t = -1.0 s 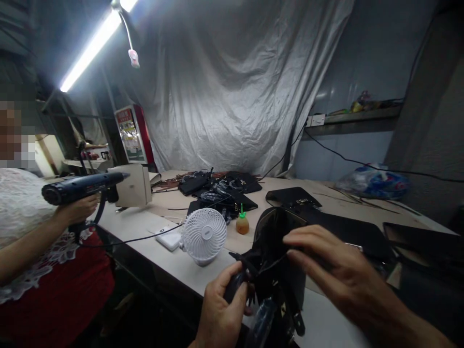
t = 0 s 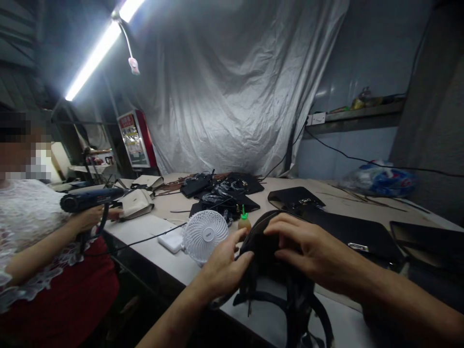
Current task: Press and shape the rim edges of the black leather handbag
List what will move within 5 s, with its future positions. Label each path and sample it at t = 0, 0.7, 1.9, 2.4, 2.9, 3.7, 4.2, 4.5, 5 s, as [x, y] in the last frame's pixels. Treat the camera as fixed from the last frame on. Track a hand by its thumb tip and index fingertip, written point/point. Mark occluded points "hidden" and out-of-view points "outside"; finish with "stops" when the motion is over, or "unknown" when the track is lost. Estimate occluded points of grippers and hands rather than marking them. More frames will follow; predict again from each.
black leather handbag: [276, 276] [271, 279] [273, 274] [276, 275] [277, 274] [278, 264] stops
left hand: [252, 256]/[251, 229] [242, 242]/[247, 229] [246, 228]/[248, 233] [246, 230]/[249, 235] [247, 231]/[249, 239] [263, 223]/[262, 224] [264, 224]/[262, 225] [273, 218]/[273, 217] [274, 219]/[273, 221]
right hand: [279, 254]/[265, 245] [256, 232]/[258, 237] [255, 222]/[258, 228] [271, 220]/[271, 224] [270, 219]/[265, 220] [287, 214]/[281, 211] [284, 213]/[278, 214] [285, 212]/[280, 214] [292, 213]/[287, 213]

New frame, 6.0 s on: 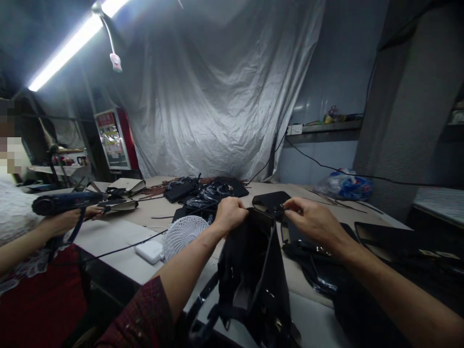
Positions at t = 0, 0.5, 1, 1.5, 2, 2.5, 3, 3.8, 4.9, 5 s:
black leather handbag: [253, 270] [250, 255] [256, 261] [268, 273] [266, 273] [266, 274] [265, 272] [266, 275] stops
left hand: [247, 214]/[246, 215] [233, 212]/[234, 212] [230, 217]/[231, 218] [243, 222]/[252, 218] [255, 231]/[248, 223] [250, 218]/[245, 219] [246, 226]/[252, 224] [258, 237]/[259, 237] [263, 224]/[257, 224] [263, 224]/[257, 225]
right hand: [287, 211]/[283, 209] [271, 252]/[277, 231] [290, 282]/[283, 248] [320, 277]/[299, 250] [318, 275]/[301, 253] [312, 266]/[300, 245] [293, 255]/[292, 238] [294, 251]/[291, 245] [298, 241]/[295, 242] [298, 241]/[295, 242]

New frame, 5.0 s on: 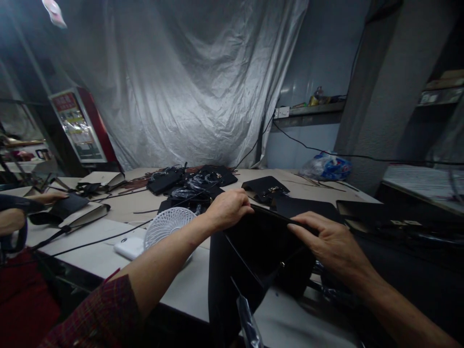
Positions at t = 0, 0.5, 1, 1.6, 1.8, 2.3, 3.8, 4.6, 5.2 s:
left hand: [253, 210]/[247, 211] [254, 210]/[247, 211] [254, 209]/[248, 210] [252, 206]/[245, 209] [251, 206]/[245, 208] [228, 206]/[234, 204] [232, 203]/[230, 205] [221, 219]/[222, 204] [218, 219]/[221, 213]
right hand: [291, 224]/[287, 226] [284, 217]/[282, 218] [271, 212]/[270, 214] [268, 209]/[269, 215] [259, 208]/[258, 210] [257, 206]/[255, 209] [249, 204]/[248, 206] [238, 204]/[234, 206] [237, 206]/[232, 201]

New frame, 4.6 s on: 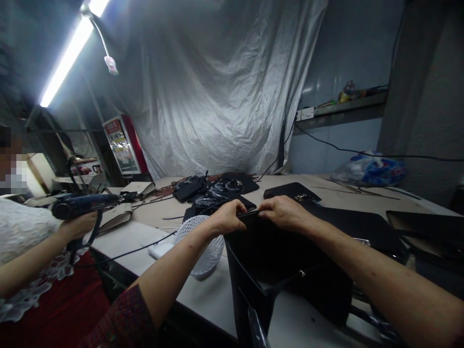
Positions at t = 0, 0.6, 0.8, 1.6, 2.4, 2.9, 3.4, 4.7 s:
left hand: [244, 229]/[245, 215] [242, 230]/[245, 224] [239, 230]/[245, 223] [241, 230]/[245, 223] [244, 229]/[251, 224] [242, 222]/[244, 222] [242, 222]/[245, 222] [254, 216]/[253, 215]
right hand: [262, 214]/[258, 216] [261, 217]/[255, 211] [256, 220]/[250, 216] [251, 218]/[250, 220] [253, 217]/[254, 221] [268, 211]/[256, 206] [259, 215]/[255, 216] [269, 219]/[268, 217]

